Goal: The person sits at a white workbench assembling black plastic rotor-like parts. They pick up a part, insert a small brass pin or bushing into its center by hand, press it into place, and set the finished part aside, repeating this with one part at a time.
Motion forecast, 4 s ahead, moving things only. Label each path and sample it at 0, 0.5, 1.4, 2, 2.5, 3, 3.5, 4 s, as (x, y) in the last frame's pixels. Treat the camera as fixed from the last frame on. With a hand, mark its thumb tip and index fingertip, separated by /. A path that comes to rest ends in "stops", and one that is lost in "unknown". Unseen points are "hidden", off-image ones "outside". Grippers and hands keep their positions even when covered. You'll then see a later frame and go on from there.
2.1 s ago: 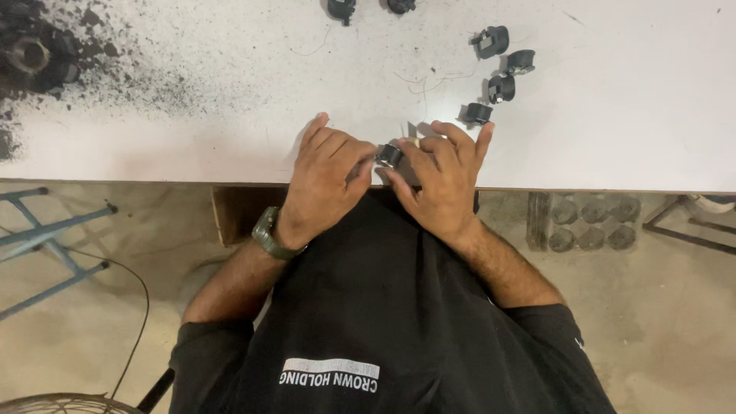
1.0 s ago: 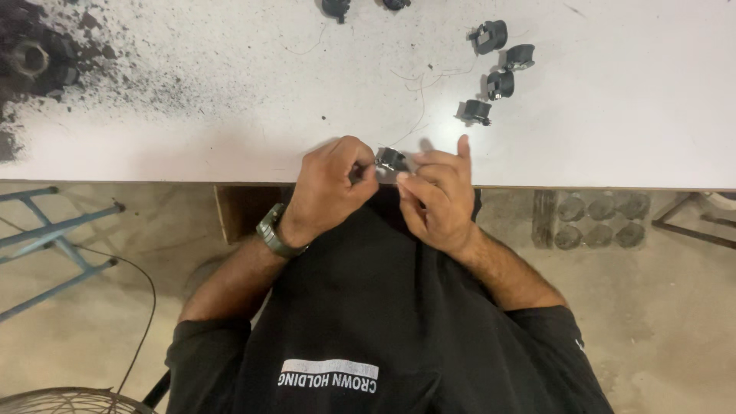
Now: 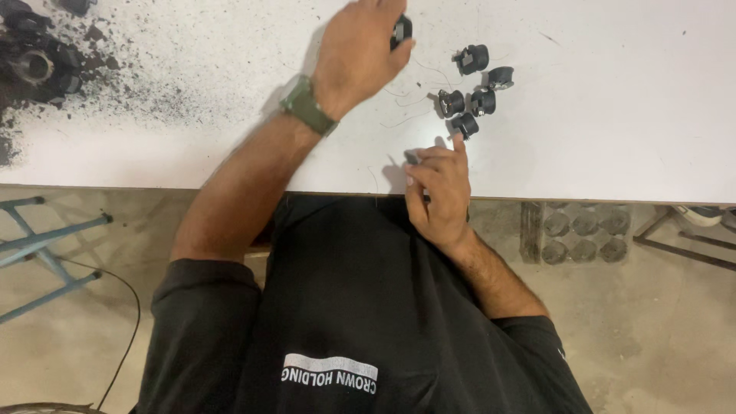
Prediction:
small black coil bobbin: (400, 31) (387, 170) (389, 163) (387, 164) (385, 160) (387, 162) stops
small blade with taped handle: (413, 160) (407, 147) (407, 195) (401, 197) (401, 193) (410, 149) (408, 151) (403, 150)
left hand: (424, 46)/(421, 17) (374, 184)/(390, 166) (377, 179)/(377, 176) (373, 173)/(371, 174) (370, 172)/(371, 167) (371, 159)/(371, 161) (366, 170)/(365, 167) (364, 168)/(361, 163)
right hand: (414, 177)/(410, 172) (393, 184)/(398, 159) (399, 188)/(404, 183) (395, 191)/(398, 188) (397, 185)/(394, 183) (387, 176)/(396, 154) (382, 178)/(394, 159) (380, 181)/(391, 159)

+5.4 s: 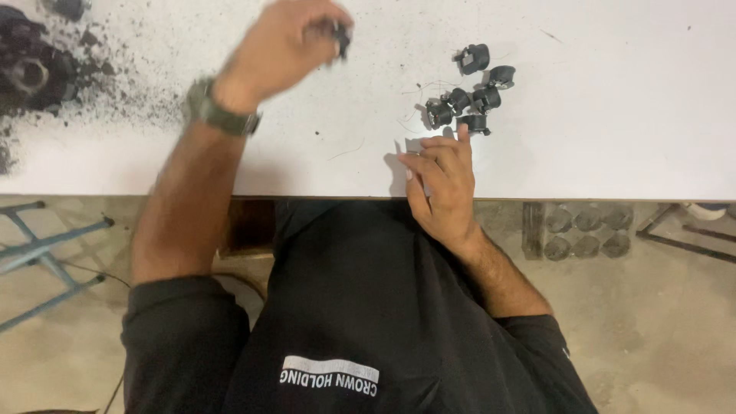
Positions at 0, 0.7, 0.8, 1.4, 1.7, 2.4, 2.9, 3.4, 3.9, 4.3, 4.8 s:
small black coil bobbin: (336, 37) (370, 161) (372, 164) (372, 160) stops
small blade with taped handle: (412, 152) (397, 142) (399, 142) (406, 143) (393, 188) (393, 190) (391, 190) (387, 193) (386, 201) (386, 193) (400, 132)
left hand: (356, 29)/(374, 8) (376, 187)/(385, 166) (374, 191)/(382, 178) (344, 210)/(332, 199) (371, 188)/(359, 167) (336, 164)/(328, 156) (358, 167)/(355, 168) (363, 170)/(355, 175) (358, 174)/(357, 172) (360, 173)/(358, 174) (365, 155)/(359, 150)
right hand: (409, 171)/(402, 156) (382, 179)/(392, 160) (385, 176)/(394, 159) (388, 179)/(397, 163) (392, 189)/(398, 181) (384, 184)/(385, 178) (386, 185)/(387, 180) (380, 188)/(381, 181) (379, 192)/(381, 192) (381, 182)/(378, 180) (373, 174)/(382, 146)

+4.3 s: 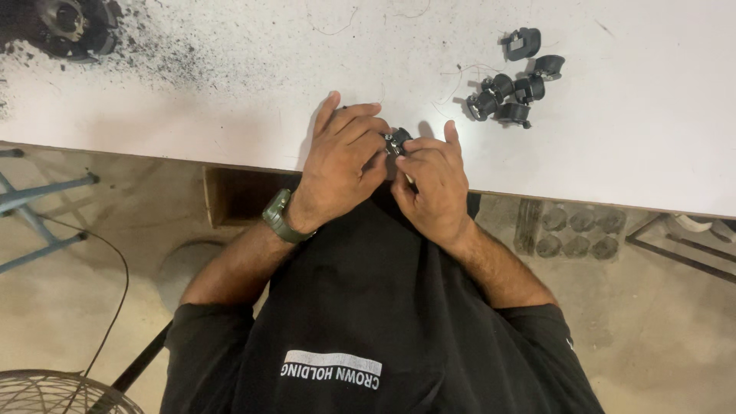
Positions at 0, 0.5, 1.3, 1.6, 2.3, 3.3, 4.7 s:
small black coil bobbin: (398, 141) (399, 138) (394, 142) (391, 143) (400, 146) (456, 114) hidden
small blade with taped handle: (407, 177) (430, 114) (422, 122) (420, 123) (427, 129) (492, 161) outside
round black spoked stator: (67, 18) (67, 18) (67, 18) (67, 18) (67, 18) (67, 18) outside
left hand: (382, 154)/(381, 155) (392, 136)/(386, 130) (373, 152)/(374, 150) (374, 149)/(374, 153) (379, 153)/(373, 147) (431, 151)/(431, 113) outside
right hand: (402, 165)/(402, 164) (396, 156)/(411, 128) (392, 159)/(405, 135) (391, 161)/(403, 136) (403, 162)/(415, 143) (487, 162)/(507, 153) outside

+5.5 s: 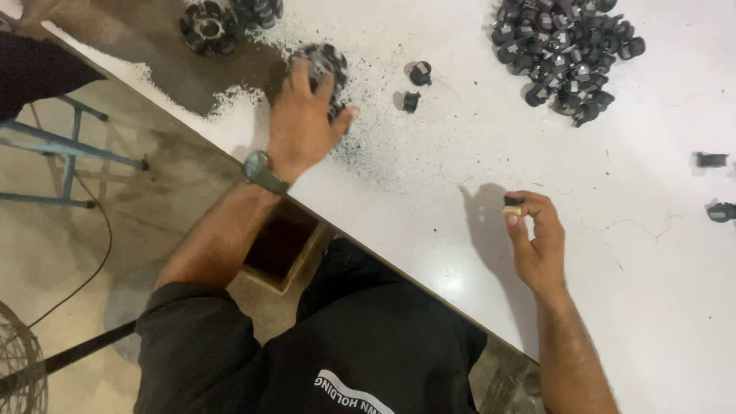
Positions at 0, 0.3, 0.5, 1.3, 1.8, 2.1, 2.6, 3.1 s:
small blade with taped handle: (512, 207) (453, 182) (447, 98) (453, 148) (550, 299) (528, 304) (494, 313) (475, 301)
round black spoked stator: (331, 103) (385, 170) (391, 164) (374, 171) (374, 171) (422, 233) (464, 284) (462, 285)
round black spoked stator: (319, 71) (399, 117) (397, 115) (374, 117) (523, 228) (596, 285) stops
round black spoked stator: (208, 28) (208, 28) (208, 28) (319, 119) (423, 164) (445, 179) stops
left hand: (361, 109)/(329, 69) (413, 159)/(412, 99) (419, 182)/(416, 134) (382, 137)/(343, 63) (455, 255)/(490, 188) (433, 261)/(437, 209) (462, 301)/(465, 275) (459, 289)/(458, 279)
right hand: (510, 213)/(512, 216) (451, 184)/(459, 180) (437, 90)/(443, 81) (451, 152)/(456, 150) (549, 306)/(547, 303) (524, 310)/(531, 314) (489, 314)/(504, 316) (470, 296)/(482, 296)

